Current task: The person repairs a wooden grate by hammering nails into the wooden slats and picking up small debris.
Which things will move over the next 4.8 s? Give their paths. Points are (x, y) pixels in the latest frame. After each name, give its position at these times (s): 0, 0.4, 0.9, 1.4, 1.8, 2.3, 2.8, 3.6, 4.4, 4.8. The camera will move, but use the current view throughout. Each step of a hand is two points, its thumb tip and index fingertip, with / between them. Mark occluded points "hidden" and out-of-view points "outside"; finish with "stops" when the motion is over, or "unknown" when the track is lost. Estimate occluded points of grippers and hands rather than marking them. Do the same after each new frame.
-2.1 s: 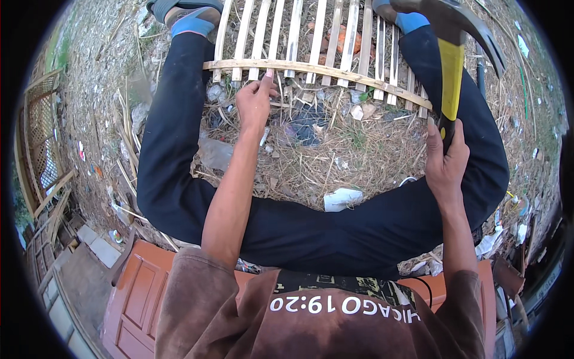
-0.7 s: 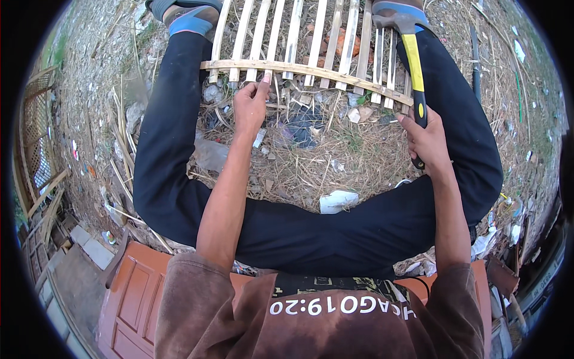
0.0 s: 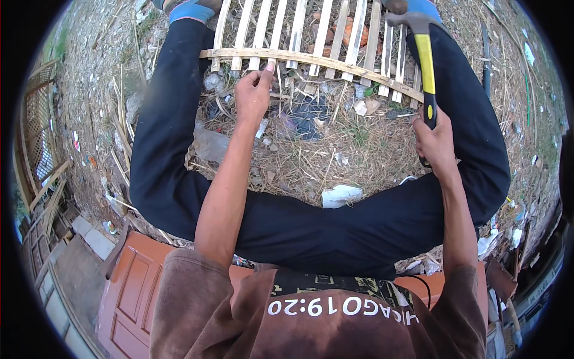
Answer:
yellow and black claw hammer: (426, 67) (387, 88) (427, 58) (385, 90) (402, 80) (451, 58) (411, 84) (399, 88) (390, 69) (414, 50)
right hand: (414, 119)/(421, 121) (411, 131)/(410, 120) (415, 117)/(417, 106) (413, 130)/(411, 116) (420, 128)/(420, 113) (434, 120)/(434, 110) (426, 130)/(425, 120) (417, 132)/(417, 119) (388, 116)/(392, 118) (403, 107)/(403, 105)

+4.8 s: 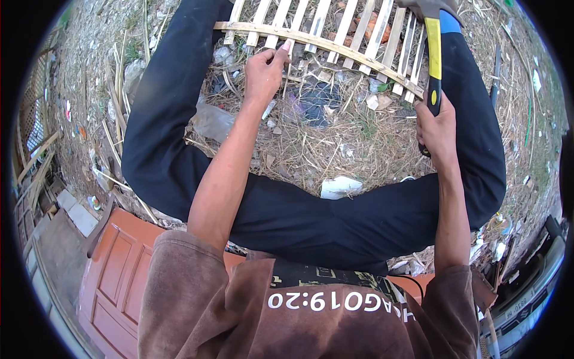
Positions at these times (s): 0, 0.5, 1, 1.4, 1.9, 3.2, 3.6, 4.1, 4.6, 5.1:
yellow and black claw hammer: (434, 56) (387, 72) (438, 48) (440, 53) (393, 63) (373, 86) (389, 74) (420, 63) (378, 87) (397, 57)
right hand: (415, 108)/(415, 106) (413, 119)/(413, 103) (415, 107)/(417, 96) (412, 108)/(415, 109) (414, 116)/(414, 99) (402, 122)/(401, 106) (415, 118)/(414, 102) (411, 117)/(413, 101) (405, 125)/(404, 114) (395, 97)/(393, 101)

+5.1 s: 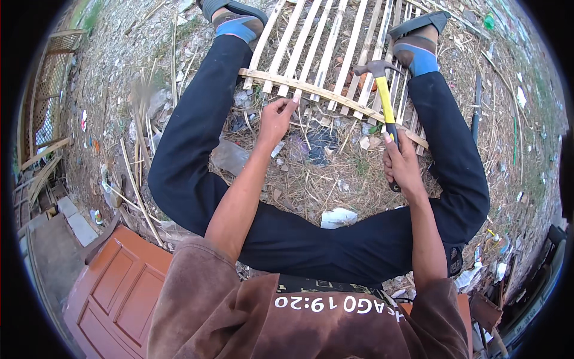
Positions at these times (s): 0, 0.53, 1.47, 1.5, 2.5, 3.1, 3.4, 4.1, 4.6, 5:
yellow and black claw hammer: (386, 103) (366, 113) (398, 98) (373, 110) (413, 82) (347, 131) (362, 113) (362, 115) (357, 97) (365, 93)
right hand: (385, 137)/(383, 141) (383, 138)/(384, 145) (394, 131)/(393, 142) (389, 136)/(391, 144) (407, 119)/(399, 126) (373, 146)/(383, 148) (387, 134)/(394, 137) (385, 136)/(393, 139) stops

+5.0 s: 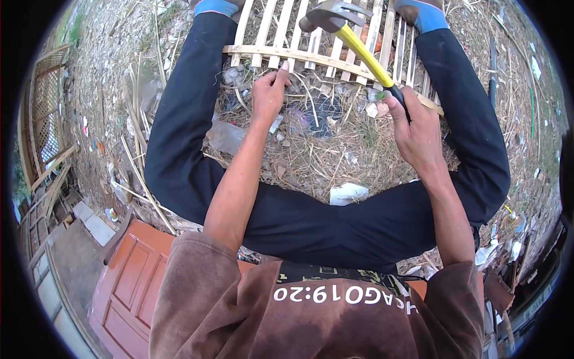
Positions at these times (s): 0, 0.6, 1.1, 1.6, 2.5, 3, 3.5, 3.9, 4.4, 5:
yellow and black claw hammer: (363, 56) (369, 76) (385, 70) (372, 67) (372, 66) (358, 57) (327, 115) (342, 92) (324, 121) (317, 106)
left hand: (286, 68)/(287, 87) (281, 68)/(285, 82) (258, 67)/(263, 75) (252, 68)/(259, 75) (253, 70)/(260, 79) (275, 69)/(274, 78) (264, 71)/(270, 80) (252, 67)/(265, 76) (169, 62)/(181, 71) (187, 69)/(172, 69)
right hand: (386, 101)/(397, 106) (389, 104)/(397, 108) (399, 109)/(403, 118) (391, 107)/(401, 117) (384, 106)/(392, 114) (368, 98)/(373, 109) (374, 122)/(376, 114) (389, 112)/(385, 103) (377, 118)/(372, 113) (373, 123)/(366, 114)

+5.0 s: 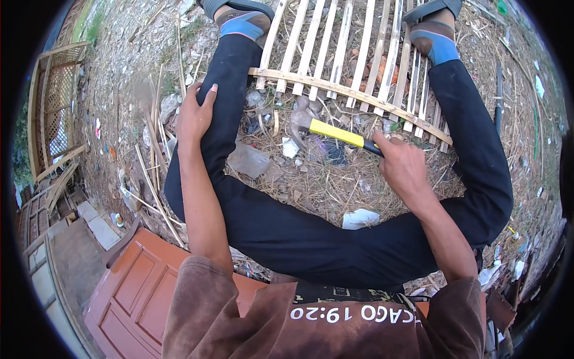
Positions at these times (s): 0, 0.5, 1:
yellow and black claw hammer: (336, 133) (352, 115) (329, 124)

